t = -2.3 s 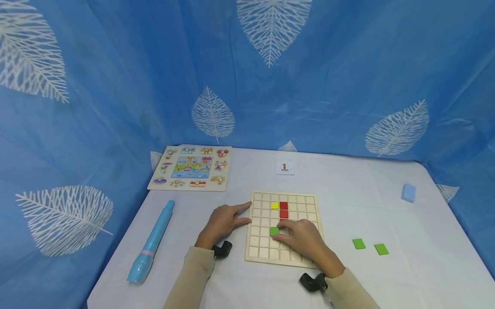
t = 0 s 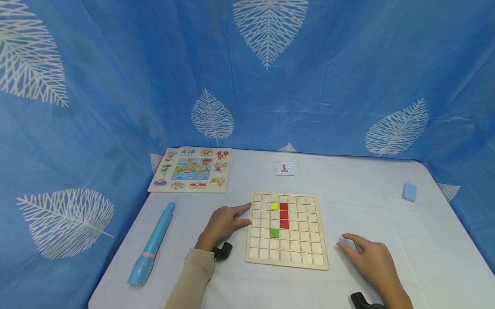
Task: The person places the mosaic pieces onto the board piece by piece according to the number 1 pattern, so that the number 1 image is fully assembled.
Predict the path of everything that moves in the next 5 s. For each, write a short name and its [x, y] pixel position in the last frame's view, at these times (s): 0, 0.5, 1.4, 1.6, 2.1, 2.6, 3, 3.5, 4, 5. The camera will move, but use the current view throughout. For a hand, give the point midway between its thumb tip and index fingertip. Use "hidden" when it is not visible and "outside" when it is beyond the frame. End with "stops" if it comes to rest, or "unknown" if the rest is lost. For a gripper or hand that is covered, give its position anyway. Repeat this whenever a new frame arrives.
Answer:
green square mosaic tile: hidden [360, 244] [359, 244] [359, 244] [353, 242] [343, 239] [339, 237] [325, 237] [314, 238] [288, 234]
right hand: [344, 242] [361, 246] [364, 247] [363, 246] [355, 244] [345, 241] [340, 240] [326, 239] [313, 241] [288, 237]

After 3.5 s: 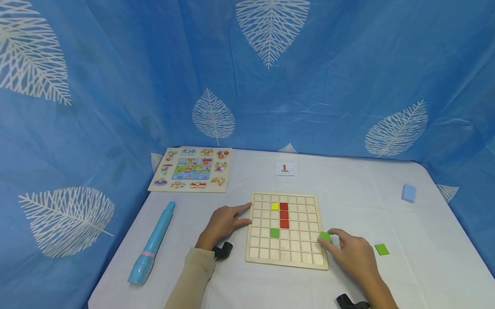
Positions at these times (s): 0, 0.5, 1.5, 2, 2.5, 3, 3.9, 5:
green square mosaic tile: [325, 237] [314, 238] [288, 233] stops
right hand: [326, 239] [314, 240] [289, 236] [285, 237] [285, 237] [295, 231] [329, 227] [381, 248]

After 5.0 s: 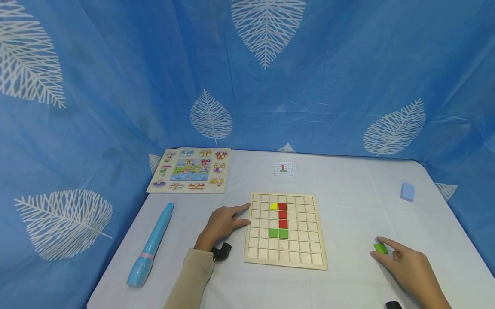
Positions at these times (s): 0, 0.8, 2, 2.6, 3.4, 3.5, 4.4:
green square mosaic tile: [381, 249] [381, 249] [356, 235] [333, 232] [300, 234] [298, 234] [293, 235]
right hand: [380, 248] [385, 250] [358, 238] [335, 233] [301, 236] [298, 237] [294, 238]

